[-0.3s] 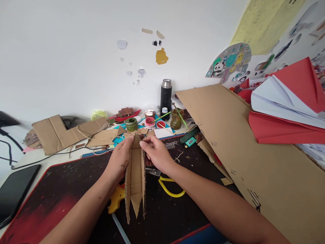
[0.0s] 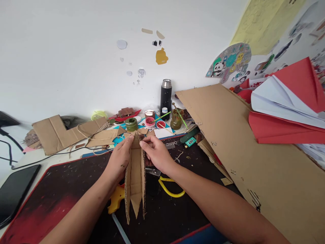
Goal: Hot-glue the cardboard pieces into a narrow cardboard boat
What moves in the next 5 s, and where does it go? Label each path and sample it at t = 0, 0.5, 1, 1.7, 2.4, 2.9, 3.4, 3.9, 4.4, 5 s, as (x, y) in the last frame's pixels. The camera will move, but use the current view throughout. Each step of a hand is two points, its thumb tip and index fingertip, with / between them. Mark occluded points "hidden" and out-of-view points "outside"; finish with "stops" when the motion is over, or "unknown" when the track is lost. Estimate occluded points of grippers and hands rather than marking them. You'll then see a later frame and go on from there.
narrow cardboard boat hull: (136, 174) (135, 173) (133, 172) (126, 177) (122, 178) (118, 184) (112, 179) (123, 173) (124, 167) (122, 169)
left hand: (137, 134)/(141, 137) (136, 134)/(141, 138) (137, 133)/(140, 140) (139, 134)/(142, 140) (138, 135)/(141, 135) (141, 138)/(144, 140) (138, 138)/(142, 139) (135, 146)/(137, 146) (138, 149)/(142, 140) (139, 151)/(142, 138)
right hand: (139, 142)/(142, 144) (139, 142)/(142, 144) (139, 142)/(141, 144) (138, 142)/(142, 145) (136, 143)/(142, 147) (138, 138)/(140, 145) (141, 136)/(144, 145) (146, 131)/(147, 139) (148, 128)/(149, 139) (145, 133)/(147, 140)

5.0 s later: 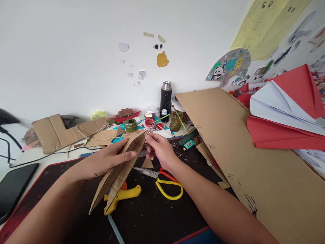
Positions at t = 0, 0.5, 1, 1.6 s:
narrow cardboard boat hull: (120, 170) (100, 147) (100, 147) hidden
yellow hot glue gun: (116, 197) (116, 197) (114, 197) (146, 139)
left hand: (137, 153)/(141, 140) (111, 126)/(114, 121) (109, 126)/(116, 121) unknown
right hand: (144, 134)/(146, 141) (109, 198)/(118, 184) (118, 208)/(124, 190) (141, 139)/(144, 145)

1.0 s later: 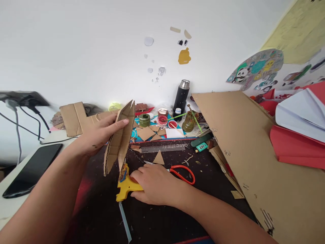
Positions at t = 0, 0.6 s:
yellow hot glue gun: (125, 186) (161, 135)
right hand: (129, 197)/(135, 181) (158, 134)/(158, 141)

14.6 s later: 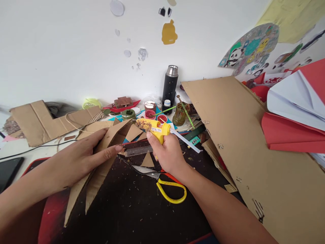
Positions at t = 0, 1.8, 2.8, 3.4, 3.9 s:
yellow hot glue gun: (155, 129) (149, 132) stops
right hand: (147, 132)/(145, 140) (142, 137)/(140, 137) stops

